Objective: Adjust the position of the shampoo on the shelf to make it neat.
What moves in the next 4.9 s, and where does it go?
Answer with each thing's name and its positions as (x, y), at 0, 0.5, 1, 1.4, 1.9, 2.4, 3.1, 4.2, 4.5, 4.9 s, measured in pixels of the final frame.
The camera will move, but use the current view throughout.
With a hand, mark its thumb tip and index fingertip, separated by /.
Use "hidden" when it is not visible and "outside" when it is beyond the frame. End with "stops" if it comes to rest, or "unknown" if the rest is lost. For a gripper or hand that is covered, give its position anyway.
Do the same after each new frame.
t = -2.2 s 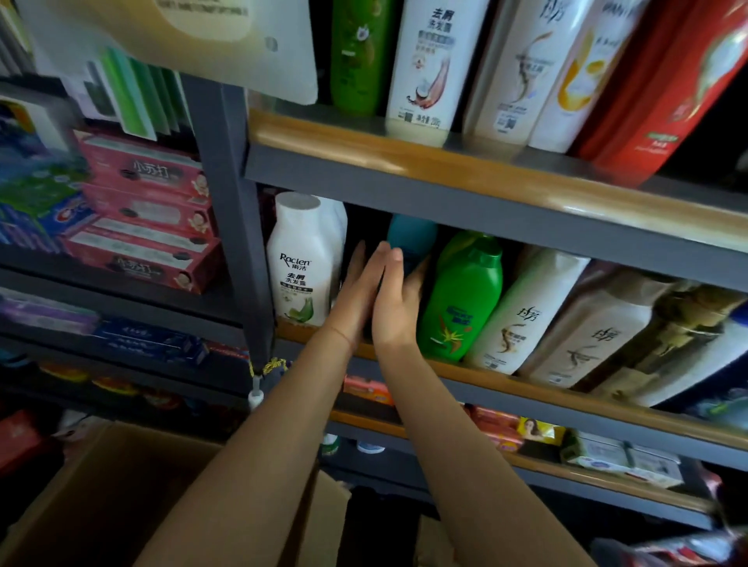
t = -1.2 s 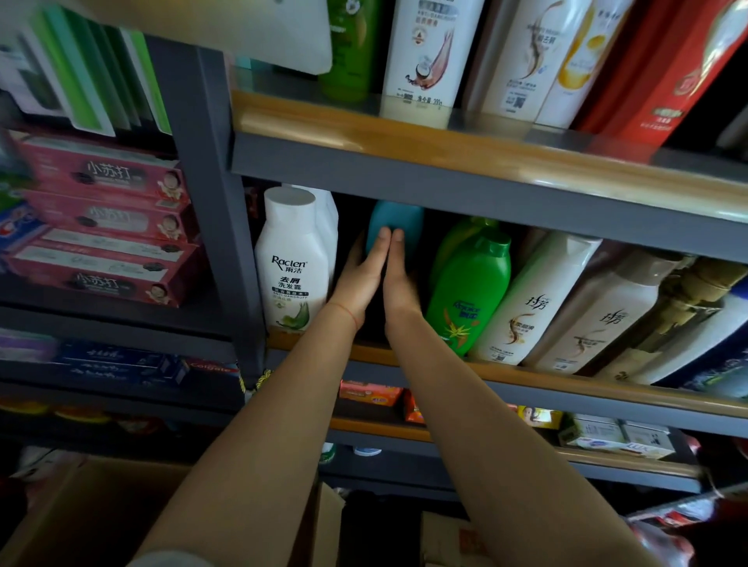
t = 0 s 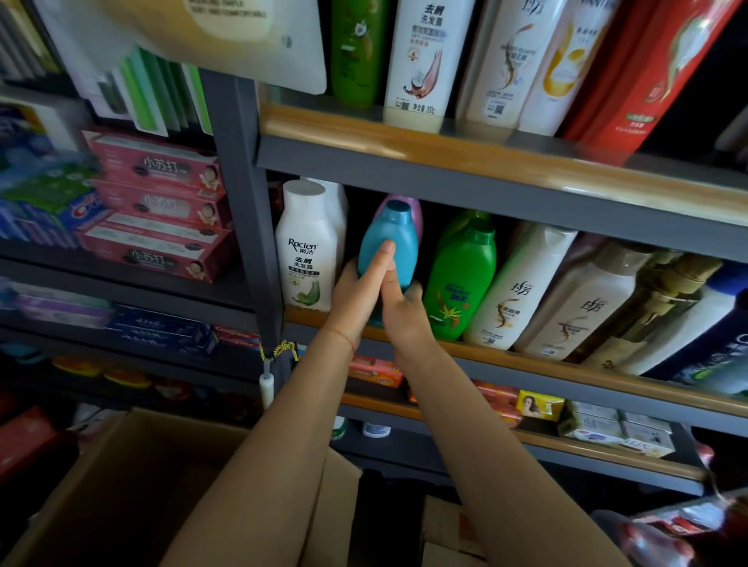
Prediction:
bunch of red shampoo bottles with gold caps: (654, 68) (654, 68) (654, 68) (654, 68) (657, 55) (626, 65) (650, 68) outside outside outside
left hand: (390, 245)/(383, 254) (412, 321)/(408, 304) (472, 257)/(445, 229) (496, 246)/(485, 248) outside outside/(678, 3) outside/(704, 26) outside outside outside
right hand: (387, 258)/(393, 275) (457, 330)/(453, 310) (476, 303)/(502, 251) (535, 278)/(522, 249) outside outside outside/(641, 16) outside outside outside

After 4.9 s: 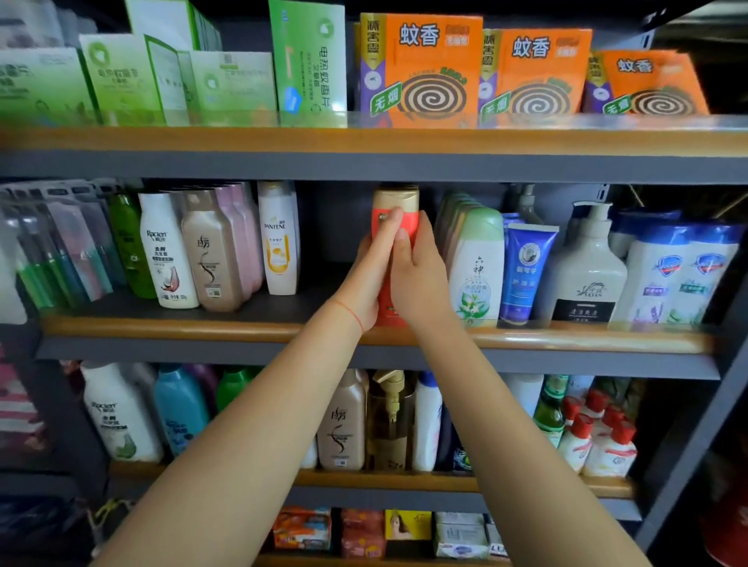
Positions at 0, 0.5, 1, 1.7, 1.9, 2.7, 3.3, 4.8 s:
bunch of red shampoo bottles with gold caps: (395, 257) (410, 257) (420, 257) stops
bunch of white and gold Pantene bottles: (279, 237) (279, 237) (279, 237) (279, 237) (279, 237) (280, 241) (293, 254) (358, 255)
left hand: (412, 213)/(408, 222) (417, 213)/(419, 231) (434, 217)/(424, 232) (374, 216)/(385, 225) (293, 246)/(299, 247) (248, 260)/(195, 216) (278, 237)/(267, 227) (370, 221)/(374, 231)
right hand: (402, 229)/(417, 207) (420, 282)/(434, 244) (429, 279)/(442, 246) (412, 276)/(401, 261) (339, 262)/(331, 249) (248, 231)/(272, 226) (265, 264)/(263, 246) (365, 313)/(375, 275)

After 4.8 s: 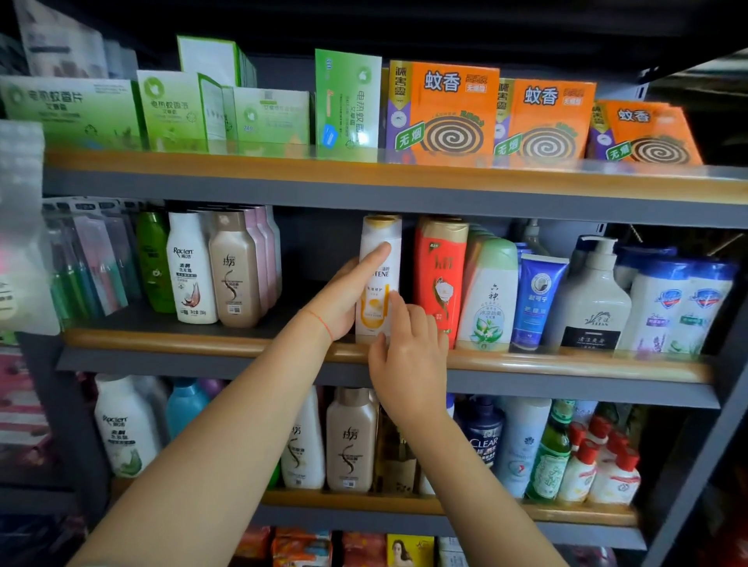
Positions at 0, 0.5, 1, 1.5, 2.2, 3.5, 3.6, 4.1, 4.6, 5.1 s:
beige shampoo bottle with brown cap: (235, 270) (235, 270) (235, 270) (235, 270) (235, 270) (241, 270) (240, 271) (290, 278) (324, 280) (345, 280)
left hand: (393, 247)/(392, 256) (403, 258)/(392, 256) (406, 257)/(392, 250) (405, 260)/(392, 251) (416, 256)/(403, 251) (240, 268)/(242, 260) (240, 266)/(242, 257) (298, 291)/(304, 270) (348, 262)/(339, 260) (368, 256)/(357, 256)
right hand: (386, 334)/(394, 298) (376, 344)/(391, 299) (381, 346)/(394, 299) (379, 344)/(397, 297) (384, 340)/(399, 294) (225, 254)/(247, 250) (219, 254)/(251, 249) (277, 268)/(293, 265) (333, 306)/(332, 299) (353, 317)/(363, 286)

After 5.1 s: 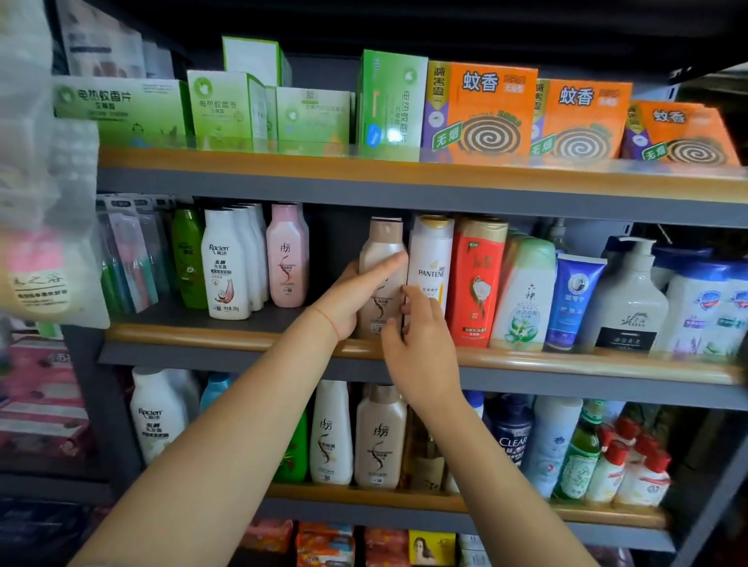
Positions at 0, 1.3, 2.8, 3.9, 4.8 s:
bunch of pink shampoo bottles: (288, 256) (299, 257) (324, 274) (335, 277) (335, 277)
left hand: (406, 254)/(390, 255) (237, 270)/(207, 235) (341, 243)/(337, 249) (215, 269)/(204, 254) (223, 241)/(235, 255)
right hand: (392, 315)/(401, 284) (268, 229)/(297, 243) (335, 304)/(338, 281) (235, 282)/(252, 257) (208, 280)/(239, 265)

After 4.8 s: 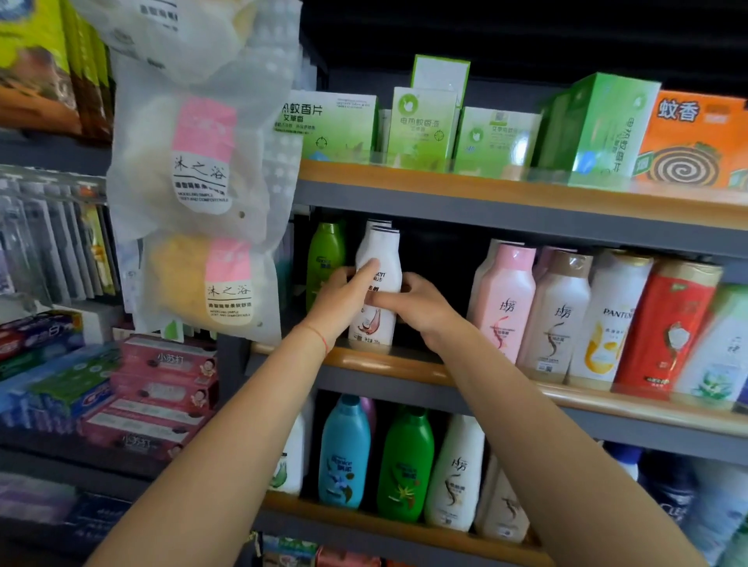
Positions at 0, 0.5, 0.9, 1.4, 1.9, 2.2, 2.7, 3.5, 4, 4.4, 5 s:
white Rocien bottles with red coconut label: (376, 290) (401, 296) (448, 302) stops
white Rocien bottle with green aloe label: (376, 271) (376, 271) (376, 271) (376, 271) (373, 271) (374, 271) (372, 273) (364, 289) (396, 293) stops
left hand: (377, 260)/(376, 273) (438, 269)/(407, 267) (484, 272)/(452, 273) (372, 275)/(377, 279) (324, 303)/(311, 335) (323, 302)/(315, 335) (324, 301)/(315, 336) (370, 250)/(363, 255) (422, 255)/(400, 264) (337, 252)/(343, 255) (332, 218)/(322, 234)
right hand: (360, 299)/(377, 284) (405, 315)/(420, 294) (463, 336)/(464, 320) (418, 323)/(408, 312) (359, 231)/(401, 263) (351, 230)/(395, 259) (345, 241)/(373, 261) (365, 278)/(370, 282) (410, 338)/(416, 297) (366, 316)/(360, 288) (343, 223)/(339, 250)

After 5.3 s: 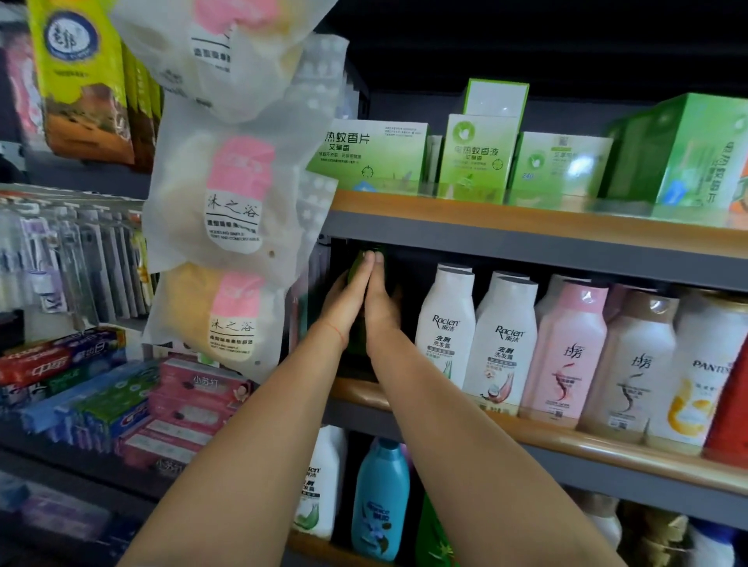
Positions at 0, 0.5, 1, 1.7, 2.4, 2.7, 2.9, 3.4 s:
bunch of olive green shampoo bottles: (363, 299) (366, 301) (366, 314) (380, 321) (385, 320) stops
left hand: (376, 247)/(374, 258) (373, 244)/(375, 262) (371, 251)/(373, 274) (387, 265)/(402, 286) (391, 268)/(403, 292) (409, 281)/(393, 287) (415, 289)/(394, 286) (427, 291)/(397, 278)
right hand: (373, 248)/(381, 281) (368, 252)/(380, 280) (375, 263)/(388, 288) (390, 282)/(395, 300) (364, 344)/(394, 310) (415, 379)/(422, 349) (420, 384)/(427, 352) (440, 301)/(476, 265)

